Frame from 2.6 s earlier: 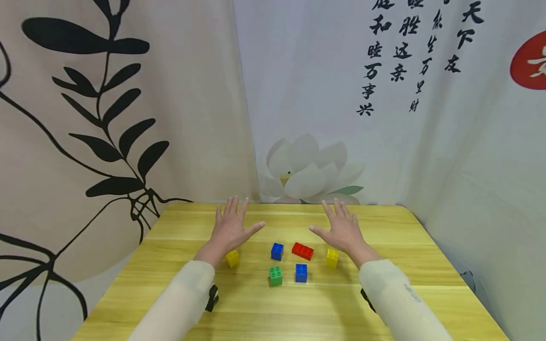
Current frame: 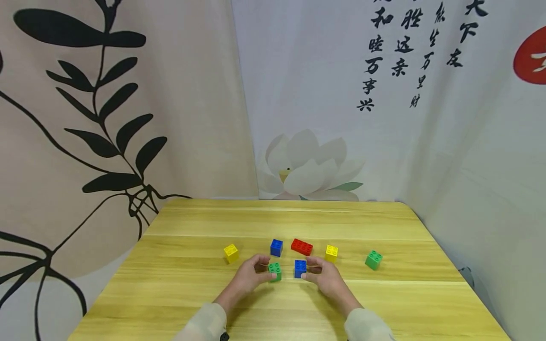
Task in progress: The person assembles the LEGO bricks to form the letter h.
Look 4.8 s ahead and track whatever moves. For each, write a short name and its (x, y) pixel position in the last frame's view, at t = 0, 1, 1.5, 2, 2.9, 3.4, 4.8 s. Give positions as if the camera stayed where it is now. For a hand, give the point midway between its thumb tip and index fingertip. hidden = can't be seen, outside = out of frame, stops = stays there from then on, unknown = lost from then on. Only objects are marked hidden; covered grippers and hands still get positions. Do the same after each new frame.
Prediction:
green square brick: (275, 271) (275, 271) (273, 264) (281, 257) (294, 261) stops
blue square brick: (300, 268) (297, 271) (296, 271) (295, 273) (294, 277) stops
left hand: (268, 267) (269, 268) (267, 261) (275, 251) (289, 256) (290, 258) (291, 261)

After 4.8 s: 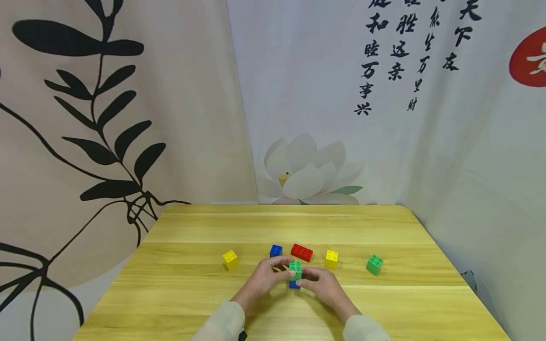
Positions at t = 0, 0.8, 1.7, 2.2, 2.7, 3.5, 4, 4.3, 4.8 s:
green square brick: (295, 270) (293, 271) (277, 272) (257, 273) stops
blue square brick: (293, 284) (292, 286) (277, 287) (257, 287) stops
left hand: (290, 266) (288, 266) (271, 267) (252, 267) (250, 260) (278, 226) (301, 225) (314, 236) (323, 254)
right hand: (291, 275) (288, 276) (288, 277) (288, 277) (289, 275) (313, 239) (347, 228) (364, 232) (377, 247)

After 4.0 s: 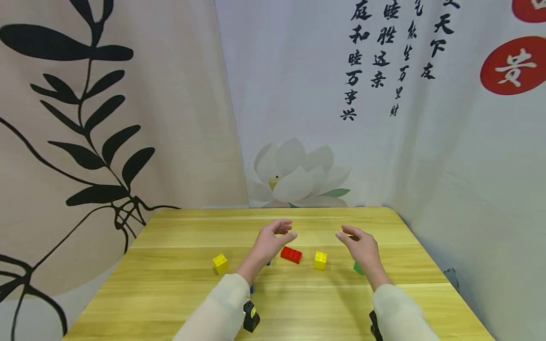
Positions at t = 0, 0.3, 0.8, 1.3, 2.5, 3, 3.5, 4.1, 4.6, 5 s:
yellow square brick: (320, 260) (320, 260) (320, 260) (320, 260) (321, 266) (321, 272) (317, 279) (316, 281) (316, 284) (317, 286)
green square brick: (358, 267) (358, 267) (358, 267) (358, 267) (361, 265) (358, 264) (335, 259) (323, 266) (318, 271) (316, 272)
left hand: (289, 227) (302, 237) (311, 255) (313, 257) (316, 263) (315, 272) (311, 278) stops
right hand: (334, 229) (350, 233) (363, 248) (363, 258) (359, 263) (355, 261) (334, 255) (320, 263) (314, 268) (312, 270)

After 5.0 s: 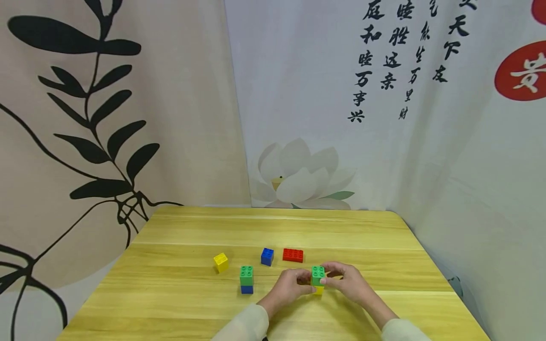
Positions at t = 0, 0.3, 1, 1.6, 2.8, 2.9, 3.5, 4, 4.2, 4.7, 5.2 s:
left hand: (311, 284) (311, 283) (311, 284) (310, 283) (310, 283) (311, 283) (307, 283) (306, 282) (306, 279) (299, 260) (276, 238)
right hand: (314, 273) (314, 273) (316, 272) (314, 273) (313, 273) (314, 273) (314, 274) (312, 272) (312, 272) (314, 269) (311, 252)

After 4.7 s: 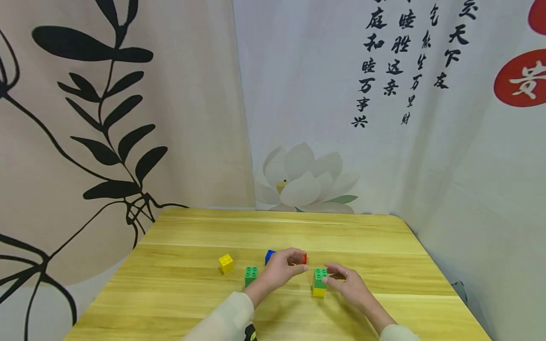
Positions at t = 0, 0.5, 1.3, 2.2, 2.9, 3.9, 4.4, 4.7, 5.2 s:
green square brick: (251, 275) (251, 275) (251, 275) (251, 275) (251, 275) (254, 276) (263, 275) (271, 274) (279, 275)
blue square brick: (252, 290) (252, 290) (252, 290) (252, 290) (252, 290) (253, 290) (263, 289) (271, 288) (278, 289)
long red brick: (305, 259) (305, 259) (305, 259) (305, 259) (305, 259) (301, 253) (308, 245) (311, 245) (315, 246)
left hand: (303, 261) (280, 239) (246, 247) (242, 267) (244, 270) (247, 273) (256, 271) (265, 271) (273, 272)
right hand: (318, 270) (315, 254) (312, 247) (303, 251) (298, 256) (303, 254) (308, 246) (311, 246) (315, 246)

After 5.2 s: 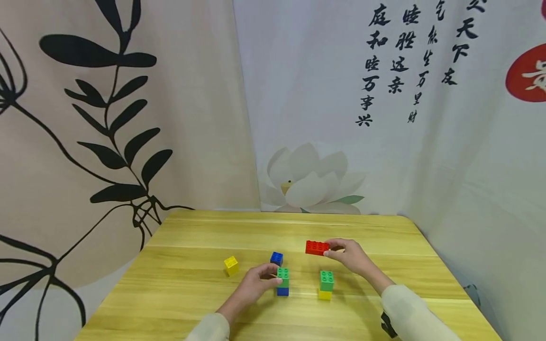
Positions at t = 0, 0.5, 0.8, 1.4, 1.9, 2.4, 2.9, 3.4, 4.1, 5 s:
green square brick: (283, 278) (293, 278) (298, 279) (307, 280) stops
blue square brick: (282, 292) (293, 292) (297, 293) (306, 295) stops
long red brick: (317, 248) (320, 249) (319, 251) (320, 258) (321, 263) (320, 265) (320, 266) (319, 267) (319, 268) (315, 271)
left hand: (277, 274) (287, 274) (292, 275) (301, 277) (302, 275) (303, 276) (303, 276) (301, 275) (300, 274) (302, 267)
right hand: (319, 248) (321, 249) (321, 251) (322, 257) (323, 262) (321, 264) (321, 264) (321, 266) (320, 267) (317, 269)

